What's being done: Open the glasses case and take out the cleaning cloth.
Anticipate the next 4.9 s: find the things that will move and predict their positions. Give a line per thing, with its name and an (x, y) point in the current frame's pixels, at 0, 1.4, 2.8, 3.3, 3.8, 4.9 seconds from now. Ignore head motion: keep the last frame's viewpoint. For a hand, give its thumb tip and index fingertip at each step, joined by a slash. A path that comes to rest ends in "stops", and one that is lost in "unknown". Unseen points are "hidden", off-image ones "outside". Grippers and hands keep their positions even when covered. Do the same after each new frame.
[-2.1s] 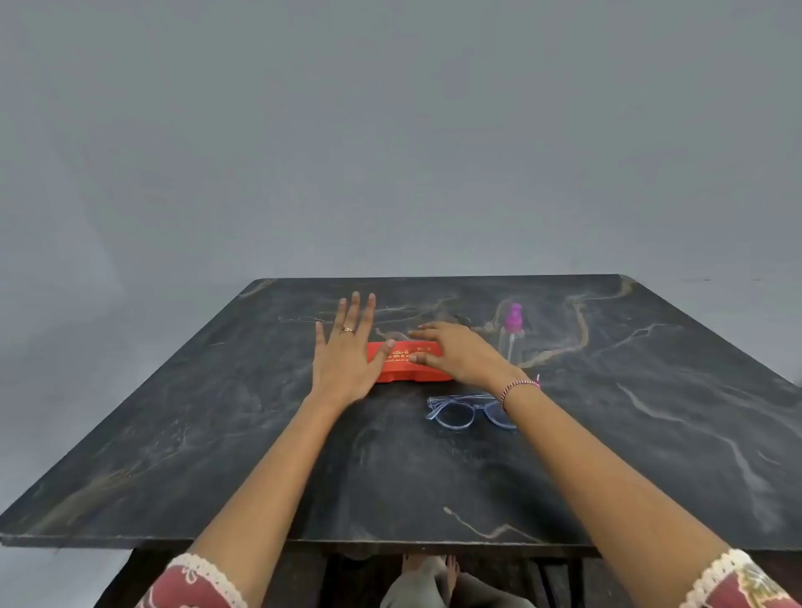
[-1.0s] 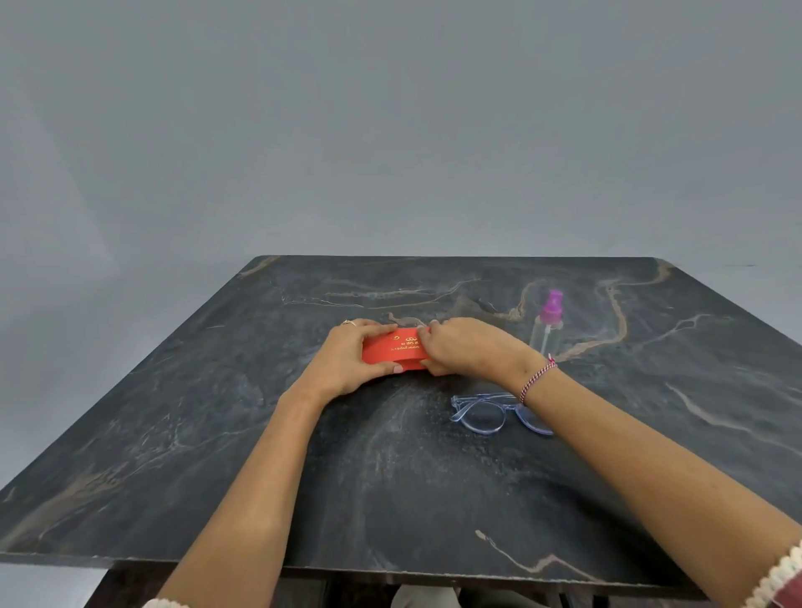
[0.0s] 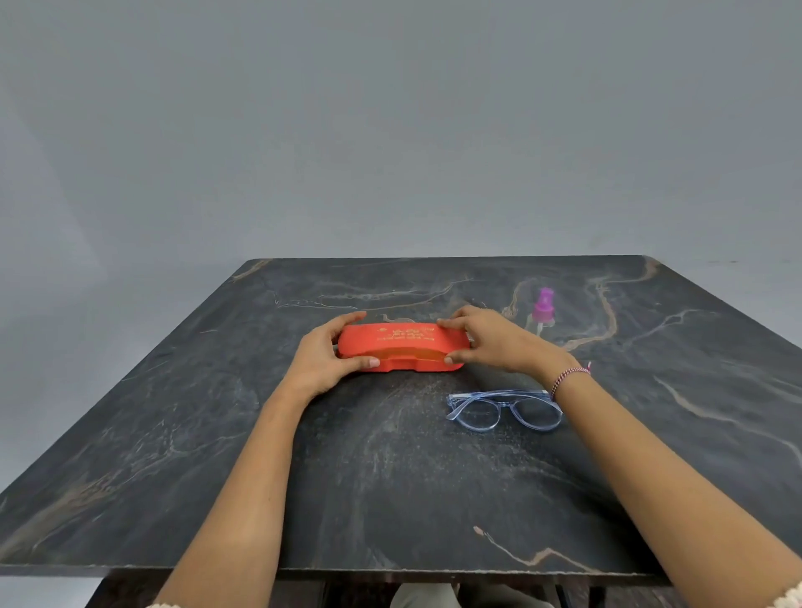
yellow cleaning cloth: hidden (400, 349) (405, 339) (412, 332) (415, 341) (368, 379)
left hand: (381, 364)/(365, 311) (354, 323)/(359, 326) (346, 329)/(352, 336) (361, 318)/(361, 323) (368, 338)/(357, 321) (357, 357)/(353, 345)
right hand: (442, 360)/(436, 317) (448, 345)/(443, 323) (449, 325)/(452, 329) (467, 319)/(456, 316) (450, 317)/(463, 302) (392, 345)/(403, 345)

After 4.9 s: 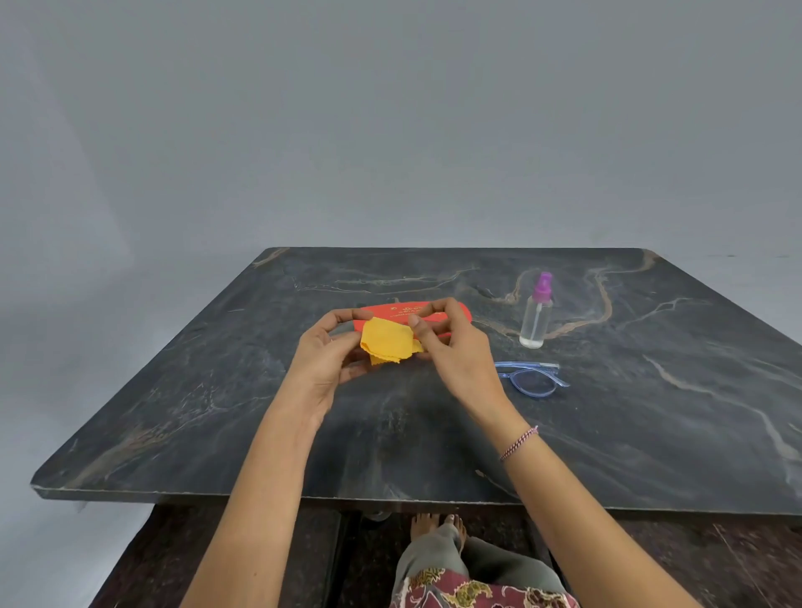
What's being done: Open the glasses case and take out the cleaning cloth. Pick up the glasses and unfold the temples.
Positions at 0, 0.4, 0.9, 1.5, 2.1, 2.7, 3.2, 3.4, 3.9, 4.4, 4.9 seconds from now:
yellow cleaning cloth: (388, 340) (381, 356) (376, 381) (394, 374) stops
blue-framed glasses: (511, 376) (511, 376) (511, 376) (511, 376) (511, 376) (509, 377) (511, 374) (510, 372) (508, 359) (511, 335) (526, 289)
left hand: (377, 327)/(374, 316) (355, 339)/(376, 338) (368, 381)/(370, 355) (395, 359)/(396, 324) (483, 348)/(482, 346) (474, 362)/(477, 361) (478, 364)/(479, 361) (475, 359)/(477, 359) (479, 337)/(475, 339) (457, 294)/(457, 297) (472, 274)/(473, 266)
right hand: (408, 316)/(416, 317) (392, 344)/(405, 326) (396, 375)/(389, 347) (411, 356)/(409, 328) (528, 356)/(523, 351) (525, 364)/(522, 359) (532, 351)/(532, 352) (550, 333)/(548, 335) (561, 322)/(558, 323) (571, 308)/(568, 307) (588, 252)/(582, 250)

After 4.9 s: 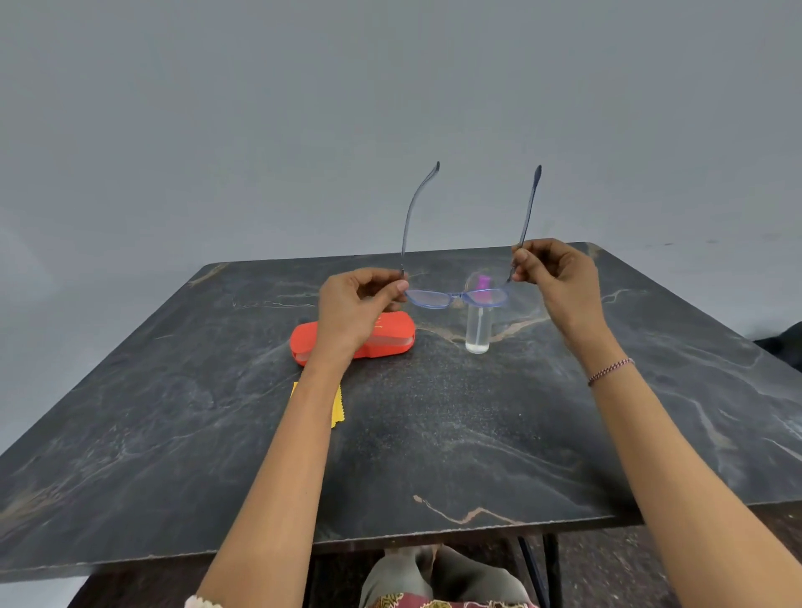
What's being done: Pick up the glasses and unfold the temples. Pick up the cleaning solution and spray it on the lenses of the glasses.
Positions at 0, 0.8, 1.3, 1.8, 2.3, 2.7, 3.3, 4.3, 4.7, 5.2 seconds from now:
blue-framed glasses: (456, 297) (418, 271) (416, 272) (407, 270) (413, 273) (424, 279) (439, 288) stops
clear spray bottle with purple top: (480, 315) (480, 315) (481, 313) (481, 303) (502, 306) (479, 319) (469, 311) (475, 308) (478, 307) (490, 303)
left hand: (403, 284)/(404, 275) (364, 271)/(361, 266) (364, 272)/(361, 267) (354, 271)/(352, 268) (365, 276)/(364, 269) (381, 278)/(379, 272) (400, 280)/(395, 274) (409, 283)/(403, 277) stops
right hand: (520, 253)/(515, 252) (467, 314)/(485, 264) (465, 328)/(490, 271) (477, 315)/(485, 261) (483, 303)/(467, 257) (455, 318)/(455, 273) (453, 314)/(445, 275) (464, 310)/(452, 271) (468, 311)/(461, 273) (480, 306)/(473, 267)

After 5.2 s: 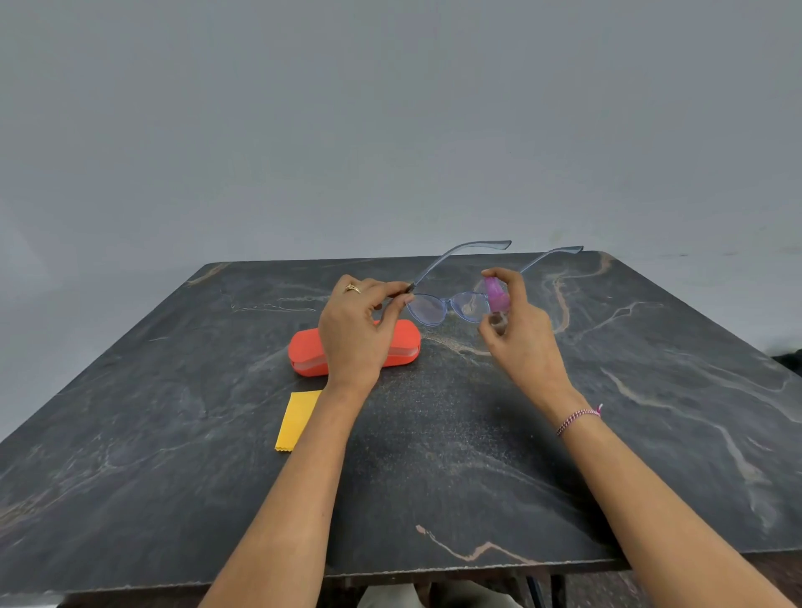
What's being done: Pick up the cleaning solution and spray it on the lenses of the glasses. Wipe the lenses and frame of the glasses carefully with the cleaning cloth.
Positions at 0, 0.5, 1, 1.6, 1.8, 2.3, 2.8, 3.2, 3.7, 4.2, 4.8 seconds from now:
yellow cleaning cloth: (303, 420) (303, 420) (303, 420) (303, 420) (303, 420) (303, 420) (303, 420) (303, 420) (303, 420) (301, 424) (359, 369)
blue-framed glasses: (449, 305) (436, 296) (449, 294) (447, 297) (450, 299) (438, 295) (435, 292) (374, 292) (306, 306) (308, 314) (386, 267)
clear spray bottle with purple top: (501, 315) (514, 317) (503, 312) (538, 307) (529, 312) (525, 320) stops
left hand: (413, 290)/(407, 284) (394, 282)/(389, 277) (399, 298)/(398, 304) (398, 301)/(395, 308) (399, 301)/(396, 308) (390, 301)/(389, 304) (386, 294)/(385, 296) (314, 296)/(310, 293) (238, 311)/(234, 306) (241, 318)/(237, 311) (333, 265)/(330, 262)
right hand: (491, 317)/(485, 275) (510, 313)/(505, 281) (484, 308)/(487, 273) (523, 301)/(531, 268) (513, 307)/(521, 274) (504, 316)/(535, 270) (492, 333)/(529, 278) (480, 290)/(511, 252) (298, 413)/(305, 390) (297, 427)/(305, 395) (354, 359)/(355, 358)

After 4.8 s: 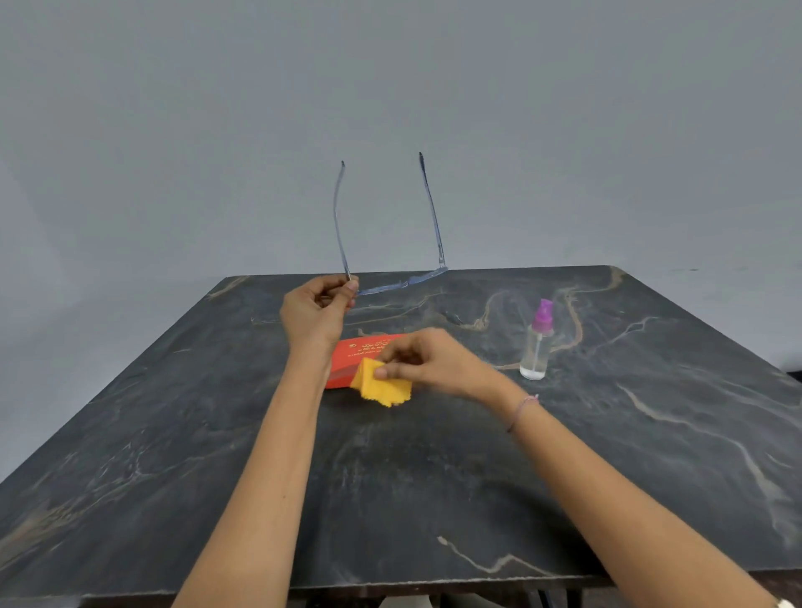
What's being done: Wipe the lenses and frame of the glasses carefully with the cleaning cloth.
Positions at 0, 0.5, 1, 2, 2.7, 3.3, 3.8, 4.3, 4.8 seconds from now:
yellow cleaning cloth: (382, 382) (454, 302) (427, 317) (433, 314) (422, 310) (426, 310) (439, 306) (427, 304) (420, 301)
blue-framed glasses: (403, 283) (437, 314) (431, 314) (440, 302) (425, 297) (436, 301) (443, 290) (437, 302) (442, 310)
left hand: (353, 281)/(350, 278) (390, 299)/(390, 293) (394, 297)/(391, 290) (405, 298)/(424, 284) (390, 296)/(406, 281) (396, 293)/(414, 289) (397, 306)/(392, 295) (391, 296)/(388, 287) (396, 294)/(399, 285)
right hand: (374, 372)/(374, 372) (449, 301)/(449, 286) (425, 323)/(411, 299) (424, 315)/(428, 304) (427, 313)/(413, 296) (422, 314)/(418, 297) (444, 307)/(437, 298) (435, 310)/(424, 293) (437, 318)/(411, 289)

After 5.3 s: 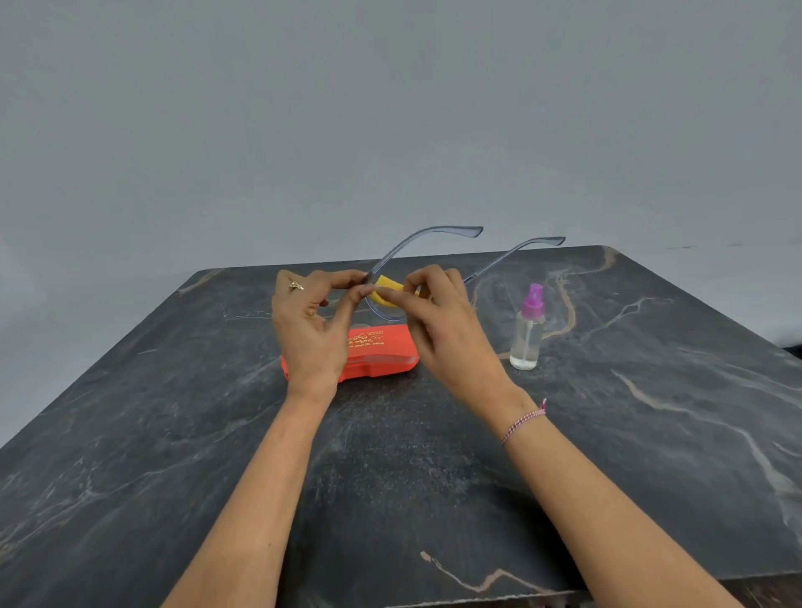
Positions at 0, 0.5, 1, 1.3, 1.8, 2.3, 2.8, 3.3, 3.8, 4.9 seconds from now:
yellow cleaning cloth: (393, 292) (399, 298) (411, 292) (412, 293) (398, 288) (390, 291) (387, 293) (379, 301) (391, 288) (386, 307)
blue-framed glasses: (417, 296) (399, 286) (412, 289) (414, 293) (422, 303) (418, 304) (414, 301) (399, 299) (417, 302) (404, 300)
left hand: (368, 276)/(365, 269) (350, 266)/(345, 258) (360, 269)/(352, 256) (363, 269)/(356, 256) (377, 275)/(369, 261) (373, 277)/(367, 263) (371, 277)/(370, 272) (351, 267)/(348, 266) (371, 274)/(370, 269) (353, 269)/(351, 262)
right hand: (418, 306)/(385, 282) (418, 309)/(386, 290) (428, 300)/(396, 285) (425, 300)/(403, 290) (416, 300)/(398, 276) (408, 307)/(384, 282) (404, 308)/(380, 282) (398, 316)/(373, 293) (414, 307)/(388, 278) (403, 311)/(378, 296)

